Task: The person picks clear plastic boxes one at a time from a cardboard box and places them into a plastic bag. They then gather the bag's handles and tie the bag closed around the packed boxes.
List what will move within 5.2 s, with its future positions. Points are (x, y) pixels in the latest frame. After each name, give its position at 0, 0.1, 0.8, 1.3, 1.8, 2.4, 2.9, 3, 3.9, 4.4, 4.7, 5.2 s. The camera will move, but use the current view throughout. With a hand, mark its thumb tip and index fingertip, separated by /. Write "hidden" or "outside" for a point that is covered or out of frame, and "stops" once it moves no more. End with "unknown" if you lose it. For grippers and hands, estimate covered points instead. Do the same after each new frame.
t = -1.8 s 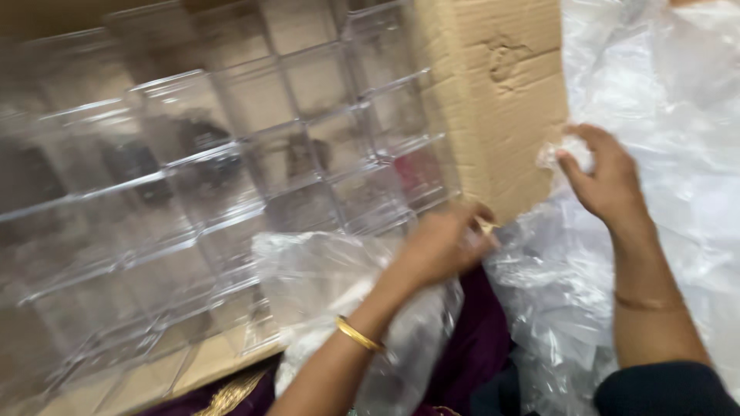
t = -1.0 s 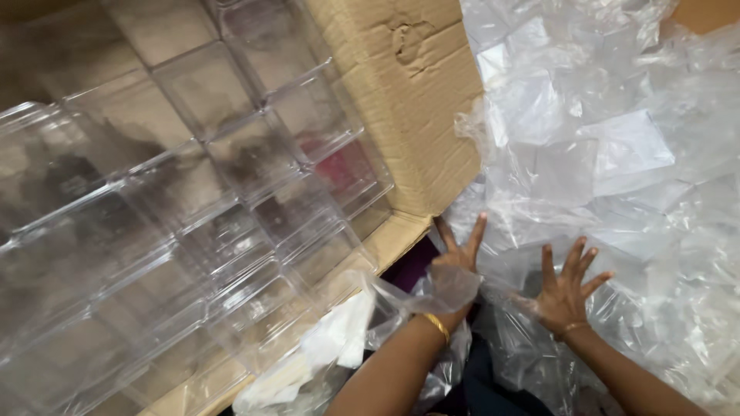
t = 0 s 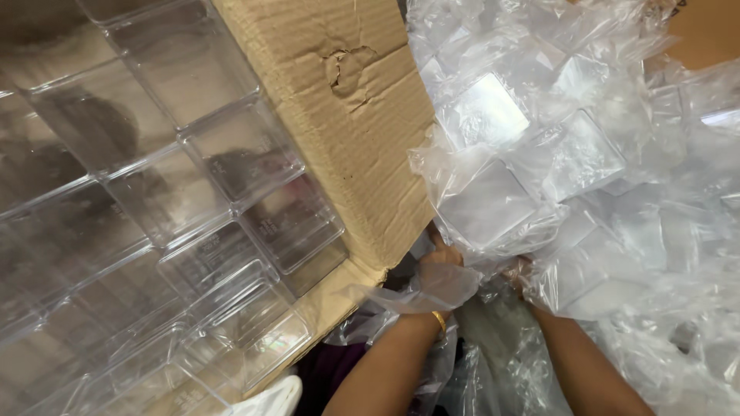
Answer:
pile of bagged clear boxes: (578, 173) (574, 173) (557, 122) (618, 228) outside stops
thin clear plastic bags: (410, 300) (418, 297) (434, 260) (417, 302) outside outside outside outside outside outside outside outside
left hand: (454, 261)/(471, 234) (458, 255)/(474, 228) (426, 200)/(428, 179) (437, 263)/(442, 247) (470, 396)/(475, 366) outside outside outside outside outside outside outside
right hand: (502, 264)/(512, 253) (508, 251)/(519, 238) (477, 190)/(485, 171) (501, 194)/(511, 167) (500, 239)/(509, 239) outside/(13, 376) outside outside outside outside/(215, 411) (263, 407)/(223, 393) outside

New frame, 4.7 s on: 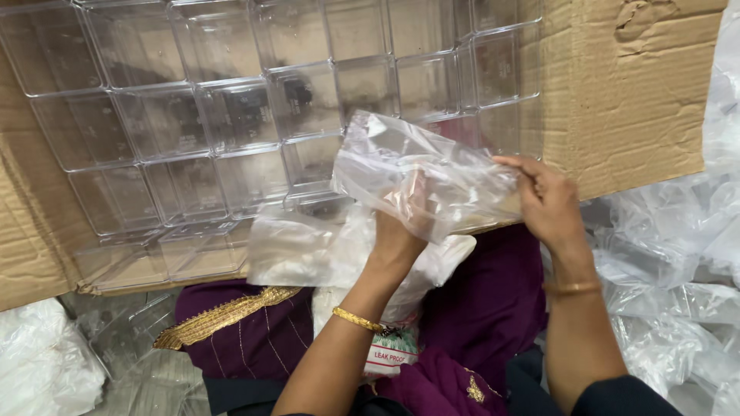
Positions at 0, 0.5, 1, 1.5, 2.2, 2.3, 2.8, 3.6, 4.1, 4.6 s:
thin clear plastic bags: (301, 248) (276, 264) (264, 266) (272, 230) (334, 267) (334, 270) (302, 267) (234, 287) (239, 295) (237, 317)
clear plastic bag: (422, 179) (369, 165) (413, 272) (645, 247) hidden hidden hidden hidden hidden hidden
clear plastic box: (445, 196) (410, 193) (423, 300) (645, 253) hidden hidden hidden hidden hidden hidden
clear plastic bag: hidden hidden hidden hidden (371, 252) (367, 256) (368, 255) (399, 253) (384, 270) (350, 249)
left hand: (432, 198)/(420, 167) (364, 182)/(367, 169) (380, 165)/(378, 181) (269, 149)/(265, 131) (357, 199)/(382, 193) (347, 197)/(370, 189) (332, 201)/(351, 200) (337, 203)/(338, 185) (305, 203)/(321, 194) (273, 186)/(283, 190)
right hand: (521, 177)/(502, 160) (451, 159)/(440, 158) (424, 227)/(387, 208) (679, 208)/(672, 199) (411, 252)/(403, 202) (374, 250)/(369, 223) (394, 227)/(380, 216) (425, 177)/(412, 169) (412, 183)/(406, 172) (365, 162)/(362, 165)

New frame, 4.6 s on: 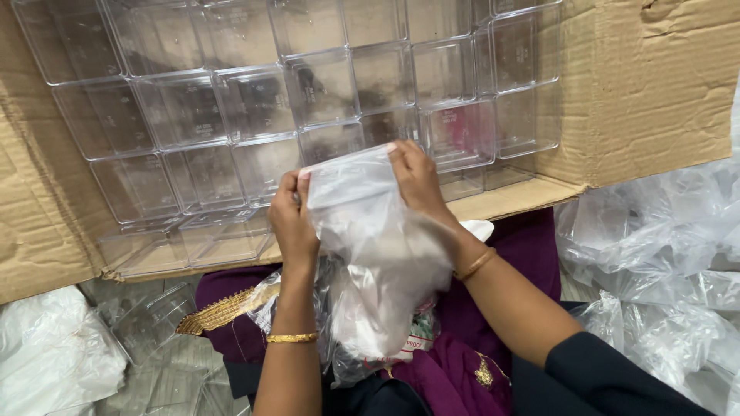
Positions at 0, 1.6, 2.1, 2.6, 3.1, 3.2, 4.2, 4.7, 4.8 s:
thin clear plastic bags: (272, 300) (327, 220) (332, 219) (320, 251) (340, 247) (338, 248) (345, 267) (351, 225) (354, 229)
clear plastic bag: (370, 237) (513, 143) stops
left hand: (305, 170)/(313, 175) (329, 127)/(337, 129) (325, 128)/(334, 132) (299, 147)/(311, 143) (289, 161)/(306, 158) (295, 161)/(310, 161) (292, 215)/(304, 232) (297, 180)/(296, 183) (299, 177)/(303, 178)
right hand: (394, 147)/(388, 151) (674, 346)/(601, 300) unknown

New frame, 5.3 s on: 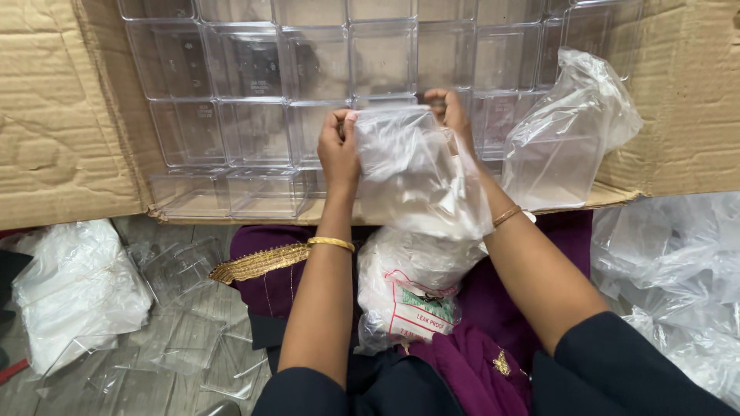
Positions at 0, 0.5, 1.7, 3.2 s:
thin clear plastic bags: (416, 173) (413, 195) (507, 167) (488, 142)
red-printed packet of bags: (410, 289) (410, 289) (396, 282) (397, 279)
clear plastic box: (399, 185) (415, 229) (506, 189) (488, 200)
left hand: (352, 112)/(356, 119) (380, 78)/(372, 104) (351, 233)/(348, 218) (394, 218)/(394, 172)
right hand: (425, 109)/(430, 96) (421, 120)/(400, 129) (500, 110)/(500, 81) (392, 178)/(388, 173)

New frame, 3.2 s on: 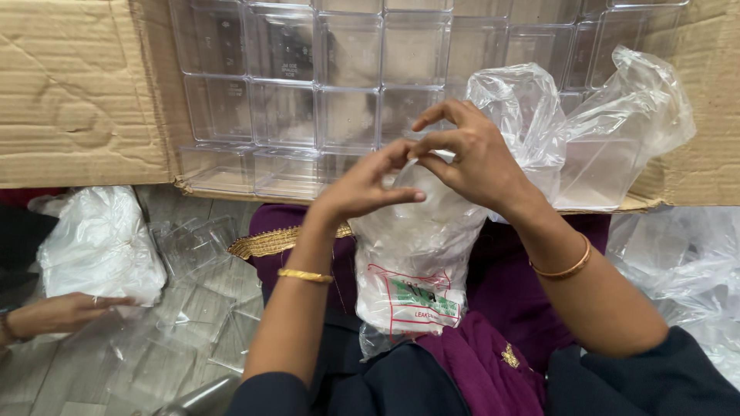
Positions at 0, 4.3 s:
left hand: (418, 200)/(420, 156) (265, 91)/(266, 71)

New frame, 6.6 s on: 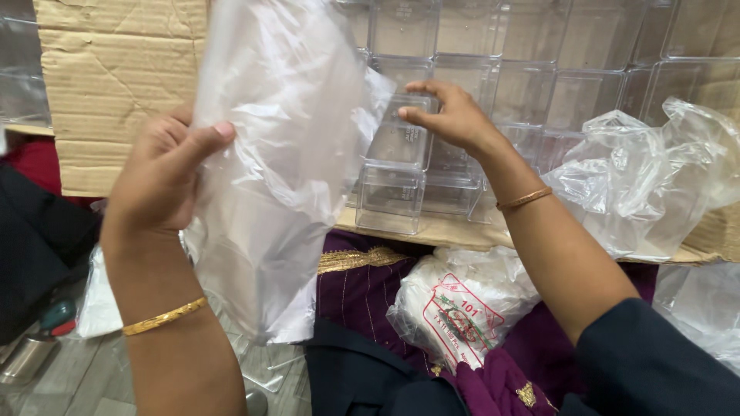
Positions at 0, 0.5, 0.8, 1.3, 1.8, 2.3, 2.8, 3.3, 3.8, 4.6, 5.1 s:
stack of translucent white bags: (283, 168) (341, 177) (357, 220) (357, 224) (345, 214) (353, 213) (350, 231) (343, 257) (339, 248) (347, 263) (348, 265)
clear plastic box: (399, 129) (399, 122) (399, 116) (399, 116) (399, 116) (399, 116) (399, 116) (398, 126) (361, 129) (360, 145) (357, 148)
left hand: (229, 132)/(245, 111) (300, 178)/(317, 159) (305, 189)/(309, 136) (344, 149)/(348, 130) (323, 139)/(328, 131) (329, 140)/(333, 132) (320, 144)/(329, 133) (350, 156)/(351, 135) (317, 137)/(349, 116) (334, 159)/(347, 123) (336, 162)/(346, 126)
right hand: (410, 104)/(414, 88) (410, 117)/(393, 107) (383, 171)/(378, 167) (370, 169)/(363, 160) (391, 208)/(401, 162) (326, 316)/(310, 263) (408, 126)/(416, 81) (418, 124)/(416, 89) (386, 123)/(374, 81) (378, 209)/(376, 91) (380, 211)/(371, 99)

